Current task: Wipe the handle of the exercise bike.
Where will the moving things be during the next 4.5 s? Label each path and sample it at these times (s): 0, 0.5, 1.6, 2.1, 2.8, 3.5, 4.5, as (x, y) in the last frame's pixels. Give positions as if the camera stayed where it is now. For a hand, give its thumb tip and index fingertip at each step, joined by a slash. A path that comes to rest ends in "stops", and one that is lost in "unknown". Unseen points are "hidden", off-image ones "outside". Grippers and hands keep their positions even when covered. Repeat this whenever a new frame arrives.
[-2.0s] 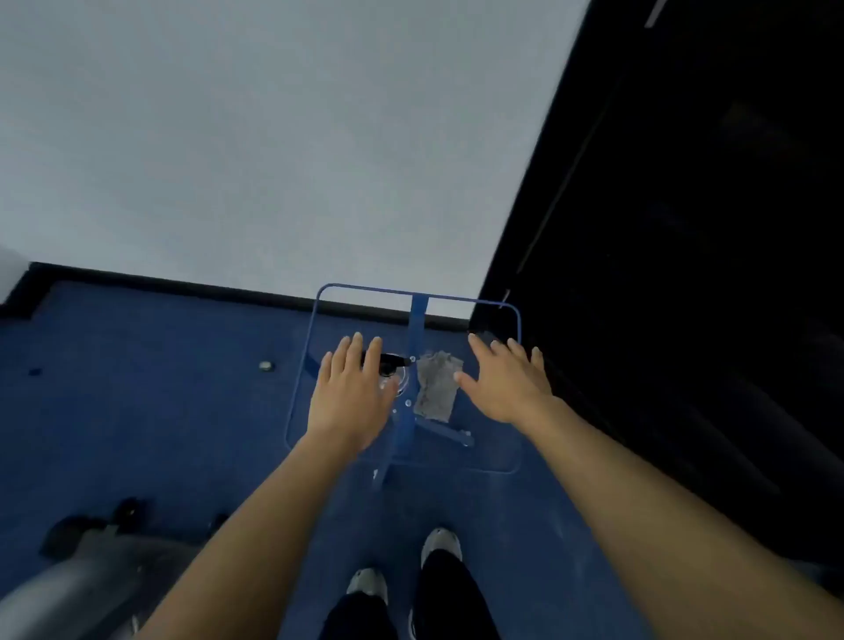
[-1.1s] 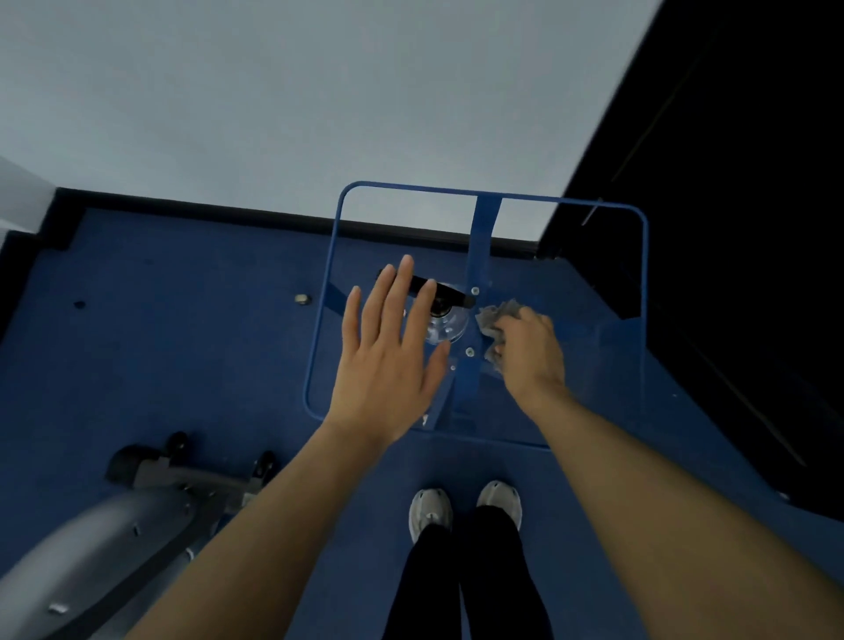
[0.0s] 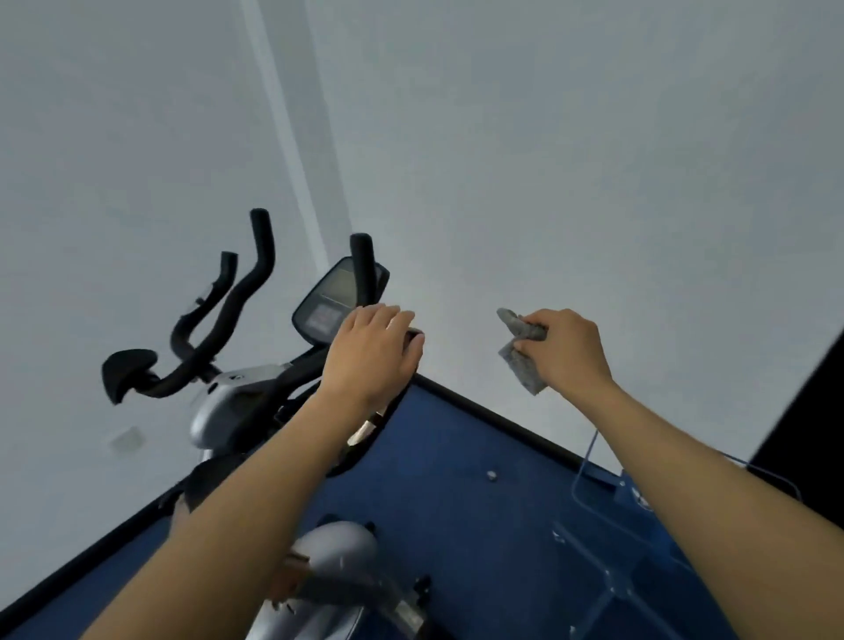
gray rag: (522, 350) (373, 278) (333, 258) (329, 261) (327, 258) (330, 282) (330, 300)
left hand: (420, 329)/(411, 304) (334, 258)/(341, 222) (352, 236)/(361, 231) (351, 235)/(358, 230) (353, 236)/(359, 232) (349, 249)/(357, 230) (352, 250)/(361, 229)
right hand: (527, 339)/(517, 334) (383, 267)/(388, 257) (357, 251)/(364, 241) (351, 256)/(365, 241) (354, 250)/(357, 254) (354, 273)/(364, 279) (350, 295)/(358, 295)

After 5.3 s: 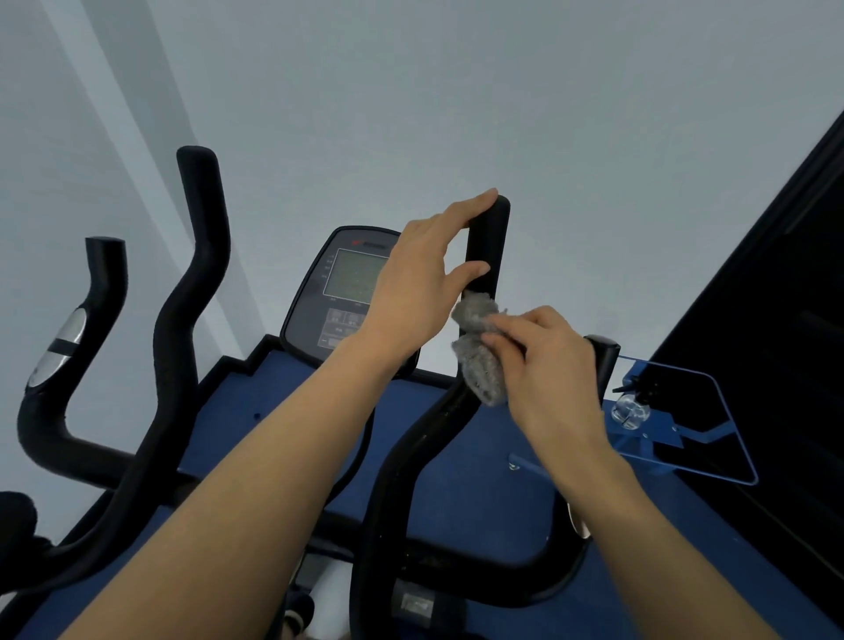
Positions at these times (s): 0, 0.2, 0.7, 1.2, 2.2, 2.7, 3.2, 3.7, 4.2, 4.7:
gray rag: (479, 348) (475, 361) (472, 379) (472, 395) (454, 397) (447, 401) (458, 426) (423, 456) (415, 466) (406, 460)
left hand: (480, 265)/(487, 192) (479, 264)/(486, 192) (481, 295)/(479, 193) (480, 294)/(480, 193) (347, 481)/(352, 430) (349, 475)/(349, 426) (332, 488)/(332, 441) (327, 488)/(325, 439) (332, 489)/(330, 444) (316, 484)/(317, 446)
right hand: (488, 327)/(481, 324) (480, 347)/(471, 329) (473, 374)/(476, 339) (475, 400)/(473, 372) (446, 408)/(441, 378) (442, 434)/(436, 406) (467, 418)/(462, 389) (425, 474)/(417, 446) (415, 470)/(403, 445) (397, 480)/(389, 440)

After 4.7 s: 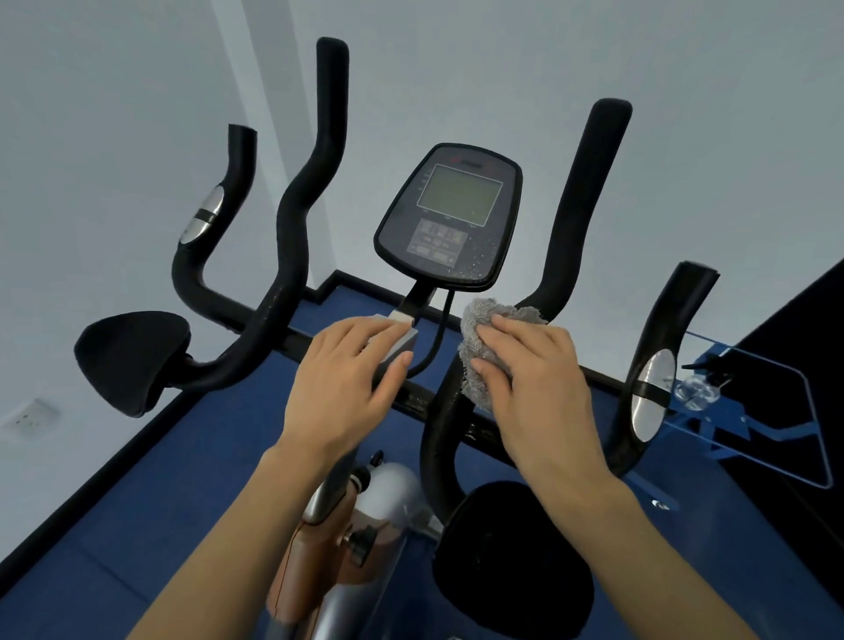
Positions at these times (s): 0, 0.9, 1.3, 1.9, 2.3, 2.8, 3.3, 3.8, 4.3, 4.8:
gray rag: (485, 342) (482, 384) (457, 395) (439, 412) (427, 448) (449, 396) (399, 370) (400, 375) (454, 373) (482, 415)
left hand: (404, 349)/(404, 325) (389, 375)/(392, 351) (391, 379)/(390, 350) (389, 379)/(384, 345) (378, 372)/(374, 341) (368, 363)/(365, 334) (336, 358)/(344, 330) (336, 361)/(345, 334) (349, 359)/(350, 329) (405, 354)/(404, 332)
right hand: (475, 356)/(473, 323) (486, 386)/(486, 345) (461, 417)/(453, 382) (443, 426)/(440, 385) (417, 471)/(410, 448) (448, 407)/(449, 362) (386, 386)/(397, 392) (394, 405)/(404, 407) (450, 359)/(457, 318) (477, 413)/(476, 417)

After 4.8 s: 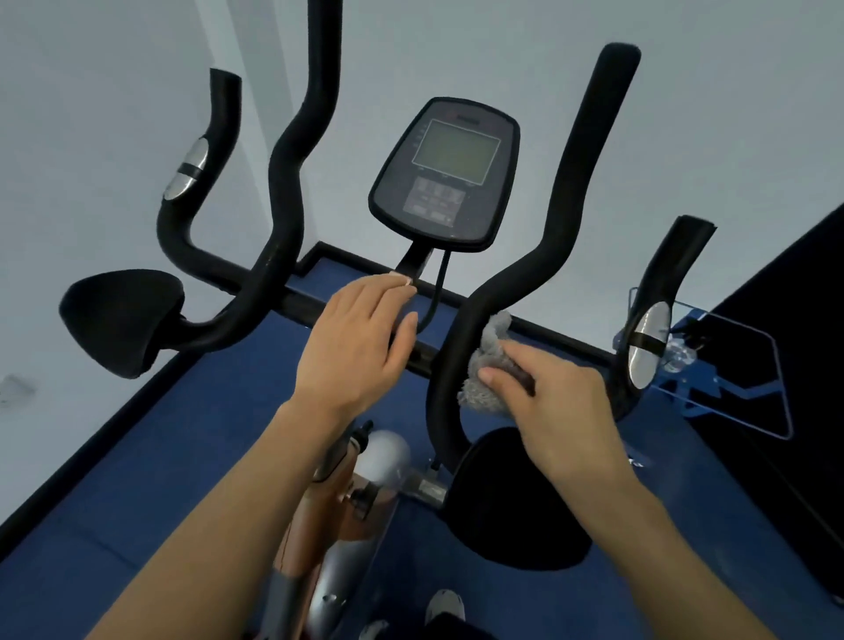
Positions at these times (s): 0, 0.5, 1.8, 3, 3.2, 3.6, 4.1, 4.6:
gray rag: (488, 367) (487, 376) (566, 405) (664, 354) (702, 319) (633, 337) (695, 291) (678, 264)
left hand: (410, 310)/(407, 289) (406, 308)/(404, 287) (517, 328)/(503, 295) (561, 306)/(550, 263) (569, 286)/(558, 245) (575, 287)/(561, 247) stops
right hand: (483, 365)/(482, 370) (479, 374)/(487, 390) (571, 416)/(554, 397) (669, 371)/(683, 341) (704, 325)/(723, 293) (633, 354)/(633, 323) (706, 303)/(714, 273) (674, 283)/(685, 249)

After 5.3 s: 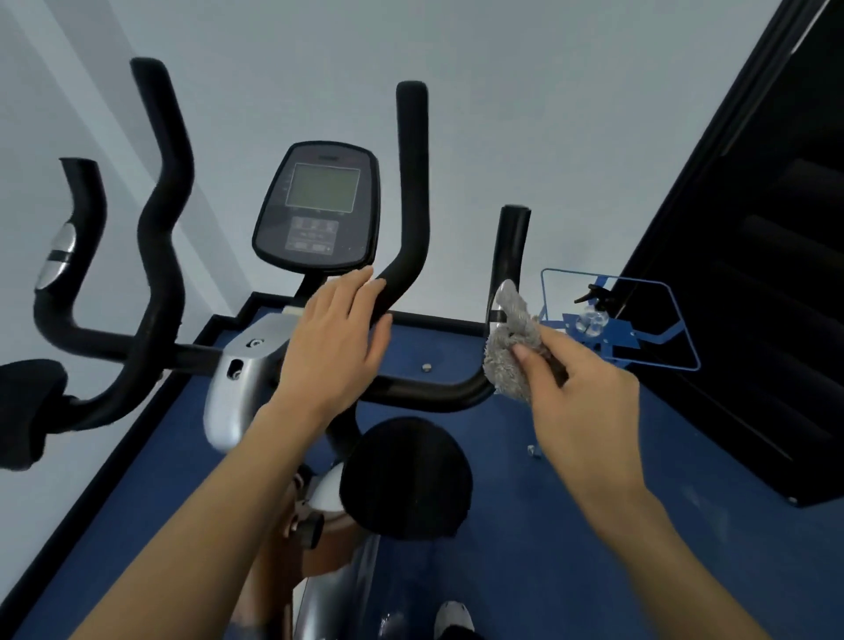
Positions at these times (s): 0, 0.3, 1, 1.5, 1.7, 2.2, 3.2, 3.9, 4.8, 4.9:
gray rag: (509, 343) (423, 433) (389, 429) (383, 522) (372, 609) (369, 304) outside hidden hidden hidden
left hand: (384, 313)/(374, 287) (306, 361)/(300, 331) (317, 373)/(304, 344) (296, 367)/(295, 339) (277, 376)/(266, 349) (228, 322)/(200, 273) unknown
right hand: (519, 346)/(510, 331) (430, 445)/(432, 396) (402, 442)/(390, 412) (390, 551)/(370, 516) (383, 614)/(366, 575) (377, 282)/(378, 296) outside unknown

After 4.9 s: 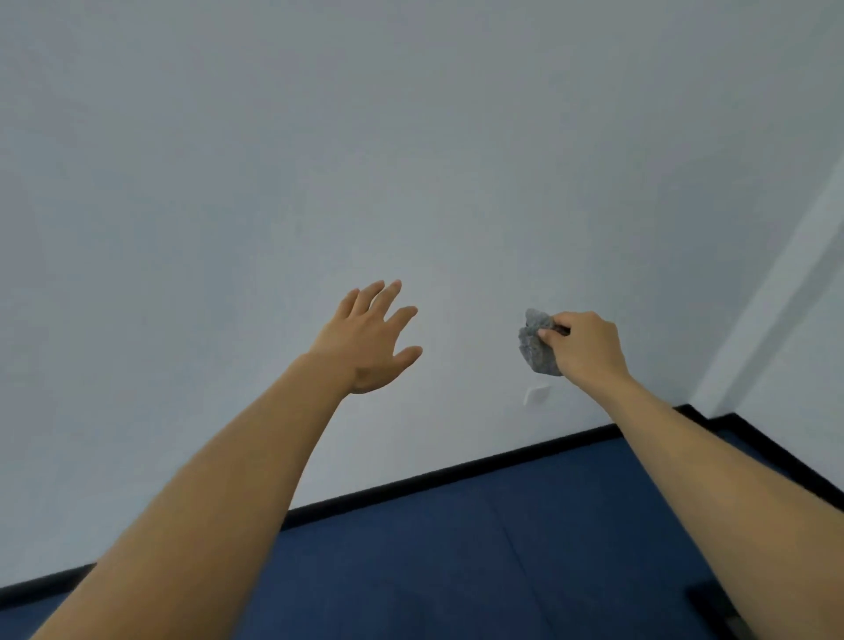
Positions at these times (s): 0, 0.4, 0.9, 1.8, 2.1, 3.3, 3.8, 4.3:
gray rag: (538, 343) (626, 307) outside outside outside outside outside outside
left hand: (421, 341)/(416, 299) (524, 264)/(532, 239) (729, 261)/(749, 241) outside outside outside outside outside
right hand: (543, 326)/(544, 341) (635, 297)/(630, 312) outside outside outside outside outside outside

